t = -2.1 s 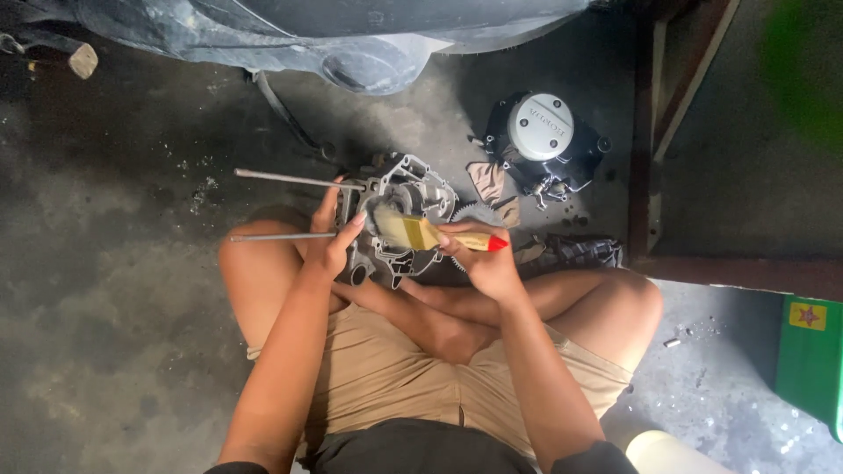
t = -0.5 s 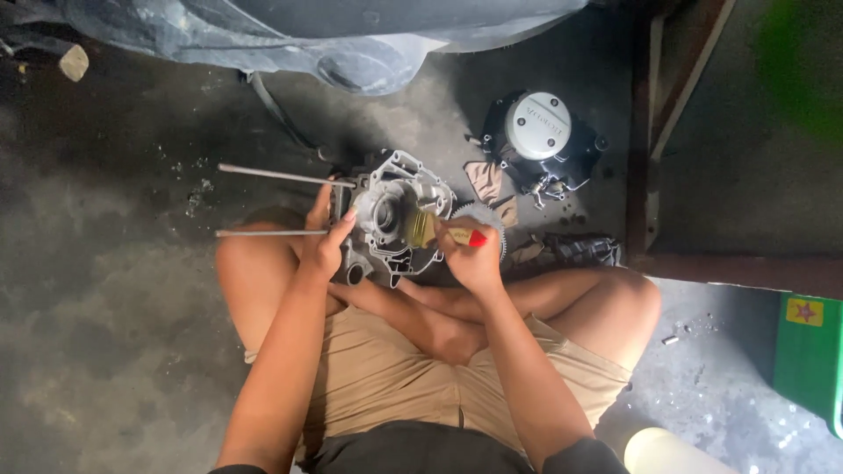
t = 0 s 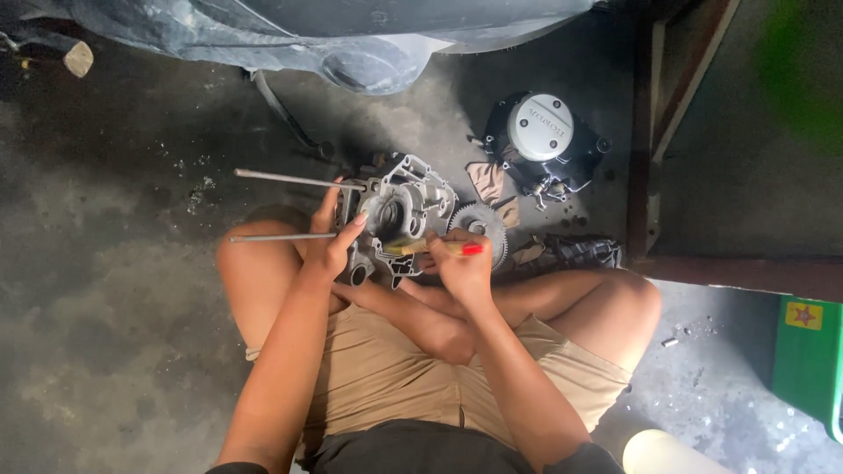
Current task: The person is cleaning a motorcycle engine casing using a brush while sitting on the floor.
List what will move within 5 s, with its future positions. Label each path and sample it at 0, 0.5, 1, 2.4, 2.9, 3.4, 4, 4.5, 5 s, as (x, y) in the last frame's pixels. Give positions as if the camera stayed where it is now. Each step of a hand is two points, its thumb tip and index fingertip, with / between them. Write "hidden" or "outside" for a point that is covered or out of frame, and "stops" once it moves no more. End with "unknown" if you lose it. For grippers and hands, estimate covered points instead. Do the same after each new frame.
wooden paintbrush with red tip: (431, 246) (419, 237) (425, 215) (443, 233) (436, 227) (443, 235) (443, 230) (432, 249) (434, 228)
right hand: (431, 235)/(431, 250) (412, 231)/(415, 227) (433, 202)/(431, 207) (446, 243)/(443, 234) (440, 234)/(436, 226) (448, 235)/(445, 231) (443, 234)/(439, 229) (428, 245)/(423, 251) (441, 219)/(440, 224)

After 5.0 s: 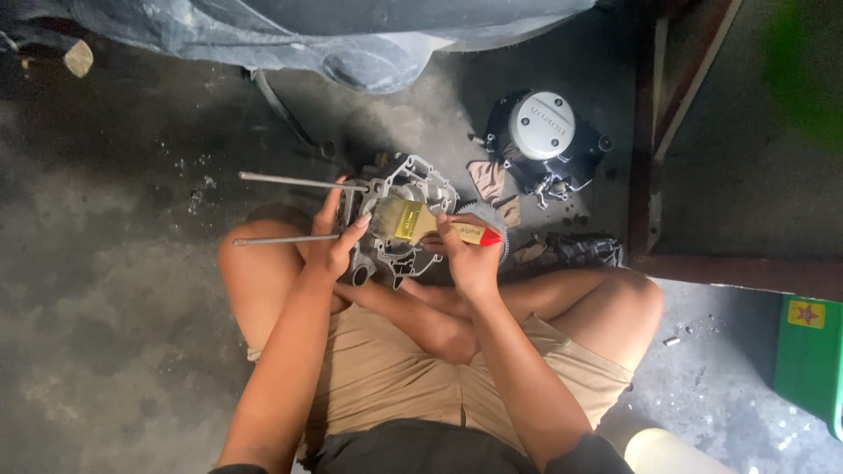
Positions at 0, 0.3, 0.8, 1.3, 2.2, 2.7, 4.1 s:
wooden paintbrush with red tip: (435, 225) (454, 213) (454, 220) (441, 227) (426, 232) (455, 223) (421, 245)
right hand: (442, 216)/(440, 222) (468, 205)/(467, 215) (460, 212)/(459, 216) (441, 229)/(438, 225) (423, 229)/(423, 231) (468, 213)/(471, 216) (416, 248)/(414, 242)

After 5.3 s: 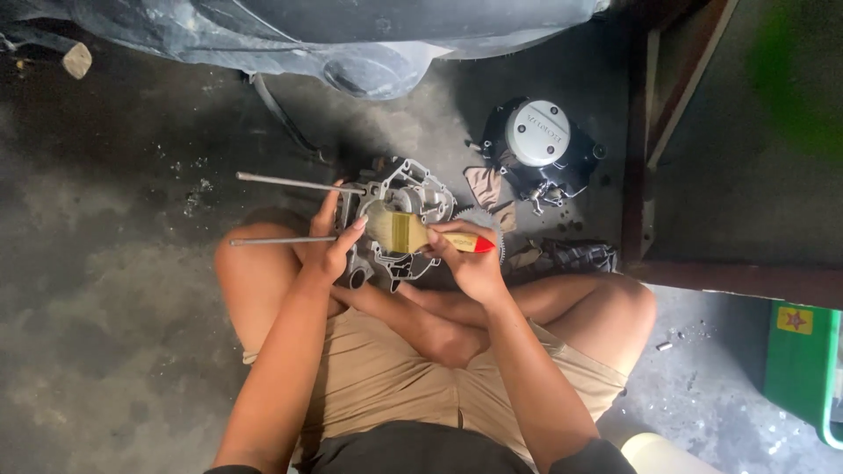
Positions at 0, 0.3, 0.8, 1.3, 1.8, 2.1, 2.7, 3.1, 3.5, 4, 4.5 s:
wooden paintbrush with red tip: (428, 236) (444, 210) (444, 227) (434, 234) (444, 211) (434, 237) (435, 222) (435, 248) (425, 240) (427, 229) (438, 216)
right hand: (429, 236)/(429, 228) (450, 203)/(449, 205) (447, 215)/(450, 217) (437, 220)/(440, 222) (448, 201)/(448, 204) (438, 228)/(440, 230) (438, 220)/(436, 215) (440, 249)/(440, 242) (426, 244)/(423, 240) (427, 232)/(425, 229) (439, 222)/(436, 224)

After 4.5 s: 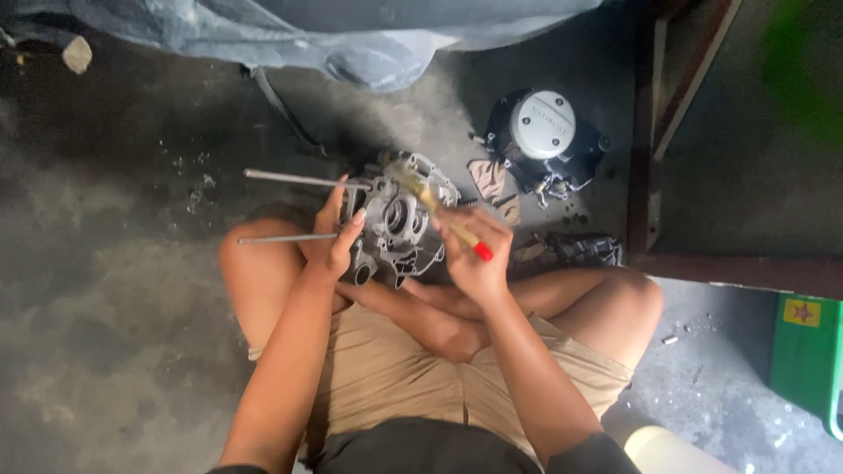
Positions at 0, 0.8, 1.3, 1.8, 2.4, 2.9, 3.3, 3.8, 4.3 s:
wooden paintbrush with red tip: (440, 212) (445, 219) (439, 234) (432, 243) (439, 213) (450, 198) (441, 218) (445, 206) (443, 203)
right hand: (441, 218)/(438, 220) (445, 221)/(443, 227) (437, 238)/(437, 240) (429, 243)/(428, 244) (450, 199)/(449, 206) (457, 182)/(457, 190) (446, 205)/(448, 212) (451, 192)/(451, 201) (452, 188)/(451, 196)

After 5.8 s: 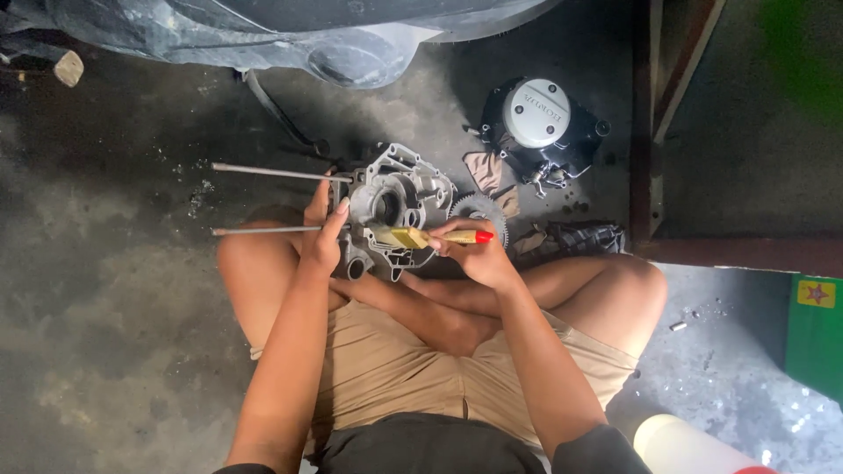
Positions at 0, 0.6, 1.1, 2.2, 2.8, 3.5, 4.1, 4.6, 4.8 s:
wooden paintbrush with red tip: (432, 237) (455, 227) (442, 214) (451, 214) (458, 217) (416, 225) (404, 232) (419, 224) (407, 232)
left hand: (348, 202)/(328, 168) (354, 207)/(334, 171) (352, 206)/(331, 171) (359, 211)/(336, 174) stops
right hand: (431, 243)/(430, 235) (453, 233)/(453, 225) (447, 219)/(440, 215) (458, 203)/(456, 209) (465, 206)/(467, 213) (414, 231)/(407, 232) (388, 272)/(398, 246) (421, 230)/(413, 233) (407, 246)/(399, 250)

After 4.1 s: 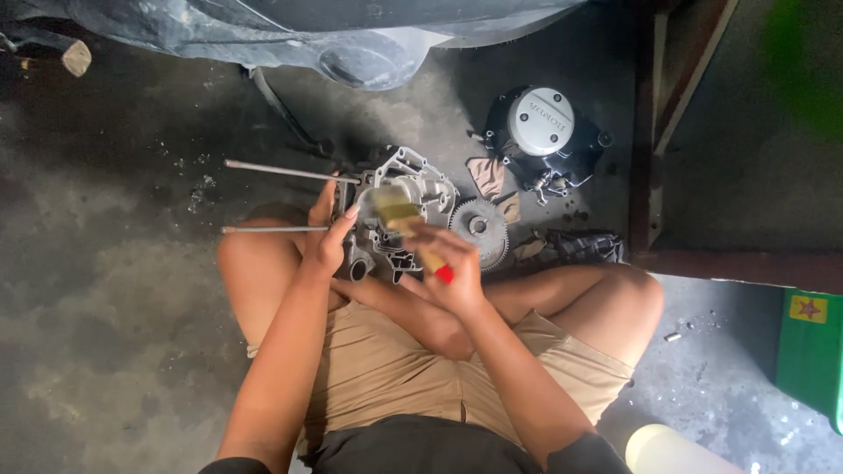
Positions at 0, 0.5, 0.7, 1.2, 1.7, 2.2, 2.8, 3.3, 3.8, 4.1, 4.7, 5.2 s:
wooden paintbrush with red tip: (411, 233) (426, 225) (414, 233) (439, 220) (442, 234) (413, 232) (431, 236) (456, 210) (443, 198) (452, 200) (455, 227) (440, 218)
right hand: (393, 272)/(404, 247) (427, 232)/(419, 234) (413, 247)/(405, 251) (440, 226)/(437, 224) (439, 235)/(437, 231) (389, 271)/(401, 248) (427, 244)/(417, 249) (452, 214)/(450, 218) (438, 206)/(433, 208) (448, 207)/(444, 207) (449, 229)/(446, 222) (436, 224)/(432, 215)

